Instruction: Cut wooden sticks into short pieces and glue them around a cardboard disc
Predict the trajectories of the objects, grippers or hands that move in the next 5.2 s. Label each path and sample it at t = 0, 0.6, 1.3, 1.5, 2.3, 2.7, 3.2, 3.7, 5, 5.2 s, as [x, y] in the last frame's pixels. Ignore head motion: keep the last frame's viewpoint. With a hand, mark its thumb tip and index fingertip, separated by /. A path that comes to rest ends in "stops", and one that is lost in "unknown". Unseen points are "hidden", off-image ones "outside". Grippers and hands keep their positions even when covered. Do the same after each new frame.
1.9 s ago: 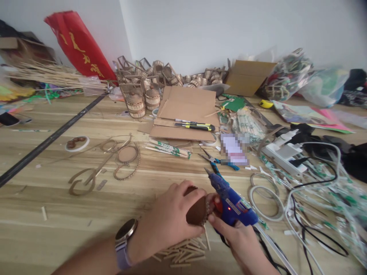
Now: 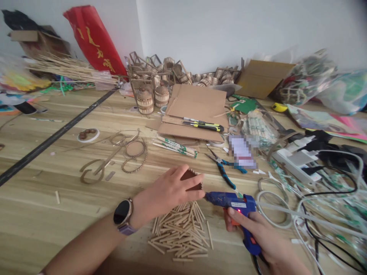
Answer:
blue hot glue gun: [236, 206] [236, 209] [236, 208] [236, 209] [239, 204] [241, 202] [227, 194] [222, 190] stops
rimmed cardboard disc: [192, 182] [192, 184] [192, 184] [192, 184] [191, 183] [189, 176] [188, 176] [194, 187] [199, 189] [199, 189]
left hand: [186, 191]/[203, 193] [188, 194]/[203, 197] [188, 195]/[203, 198] [189, 197]/[204, 199] [187, 194]/[203, 195] [182, 185]/[201, 187] [184, 186]/[200, 186] [191, 194]/[209, 192] [197, 201]/[214, 196] [196, 201]/[215, 195]
right hand: [226, 206]/[230, 228] [225, 209]/[235, 233] [224, 209]/[237, 232] [225, 209]/[238, 231] unknown

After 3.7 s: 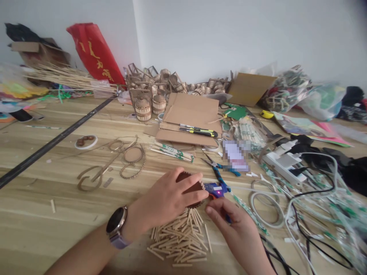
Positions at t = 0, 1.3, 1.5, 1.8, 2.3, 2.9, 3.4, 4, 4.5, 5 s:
rimmed cardboard disc: [191, 189] [196, 191] [196, 191] [196, 195] [198, 204] [197, 204] [175, 183] [174, 183] [177, 180] [177, 180]
left hand: [189, 196]/[205, 194] [194, 202]/[210, 197] [194, 202]/[210, 196] [193, 206]/[206, 183] [198, 216]/[206, 191] [195, 216]/[207, 191] [162, 192]/[187, 181] [178, 195]/[180, 171] [179, 194]/[184, 172] [182, 194]/[183, 175]
right hand: [206, 206]/[209, 216] [206, 210]/[202, 209] [206, 209]/[202, 208] [207, 204]/[203, 205] [205, 204]/[201, 207] [206, 205]/[201, 206] [200, 204]/[203, 214] [207, 209]/[206, 209] [218, 203]/[220, 197] [214, 196]/[220, 194]

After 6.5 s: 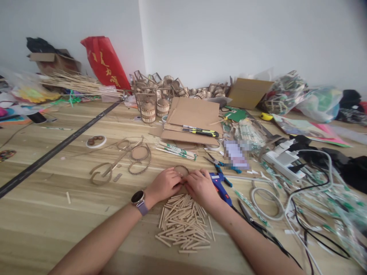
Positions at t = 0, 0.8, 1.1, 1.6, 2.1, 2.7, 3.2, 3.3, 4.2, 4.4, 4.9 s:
blue hot glue gun: [219, 183] [219, 183] [219, 183] [211, 179] [214, 181] [216, 182] [212, 187] [210, 188] [205, 190] stops
left hand: [181, 184]/[182, 184] [181, 185]/[184, 185] [182, 186]/[184, 186] [181, 184]/[183, 185] [179, 185]/[181, 184] [178, 183]/[185, 165] stops
right hand: [186, 182]/[185, 183] [186, 182]/[184, 184] [186, 181]/[185, 184] [202, 176]/[201, 178] [218, 190]/[220, 192] [210, 190]/[208, 190] [204, 191]/[208, 200] [203, 193]/[206, 200] [200, 193]/[198, 192] stops

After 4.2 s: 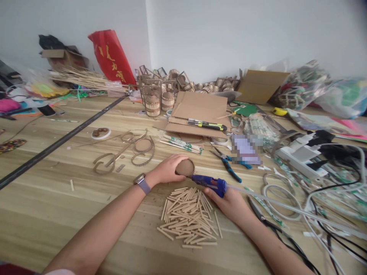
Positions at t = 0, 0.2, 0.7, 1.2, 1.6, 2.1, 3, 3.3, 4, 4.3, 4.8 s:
blue hot glue gun: [212, 184] [211, 184] [212, 184] [212, 184] [209, 187] [204, 195] [223, 176] stops
right hand: [206, 187]/[203, 186] [205, 187]/[203, 187] [206, 187]/[204, 189] [205, 188]/[203, 188] [205, 190]/[207, 192] [207, 193]/[210, 197] [208, 193]/[201, 197] [198, 198]/[194, 199] [191, 175]/[189, 177] [190, 174]/[188, 176] [193, 169]/[191, 168]

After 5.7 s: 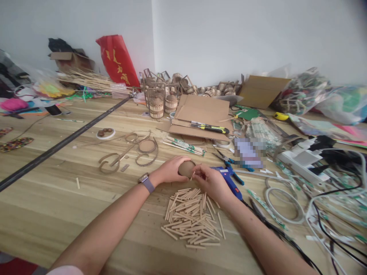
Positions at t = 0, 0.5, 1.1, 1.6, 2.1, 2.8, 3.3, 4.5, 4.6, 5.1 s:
blue hot glue gun: [228, 177] [228, 177] [228, 177] [228, 177] [228, 177] [228, 177] [228, 177] [237, 174] [238, 176] [223, 181]
right hand: [195, 176]/[192, 176] [194, 176]/[191, 176] [193, 175]/[191, 178] [194, 176]/[191, 177] [195, 177]/[188, 172] [194, 176]/[189, 175] [201, 172]/[194, 170] [234, 180]/[231, 183] [232, 179]/[227, 185] [216, 185]/[220, 194]

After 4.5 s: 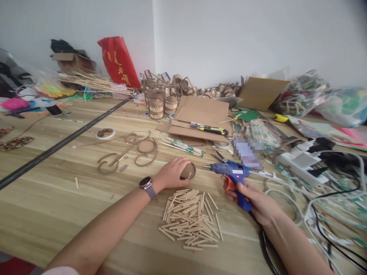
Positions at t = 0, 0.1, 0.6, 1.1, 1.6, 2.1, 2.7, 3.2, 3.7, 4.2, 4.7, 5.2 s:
blue hot glue gun: [234, 176] [235, 178] [222, 182] [217, 184] [216, 185] [215, 184] [215, 184] [215, 185] [227, 177] [221, 177] stops
right hand: [232, 182]/[229, 185] [230, 181]/[226, 186] [214, 186]/[218, 195] [211, 187]/[212, 193] [210, 187]/[209, 192] [209, 187]/[208, 190] [209, 187]/[208, 189] [209, 188]/[209, 189] [226, 175]/[223, 185] [209, 198]/[199, 199] [205, 199]/[201, 203] [209, 190]/[202, 182]

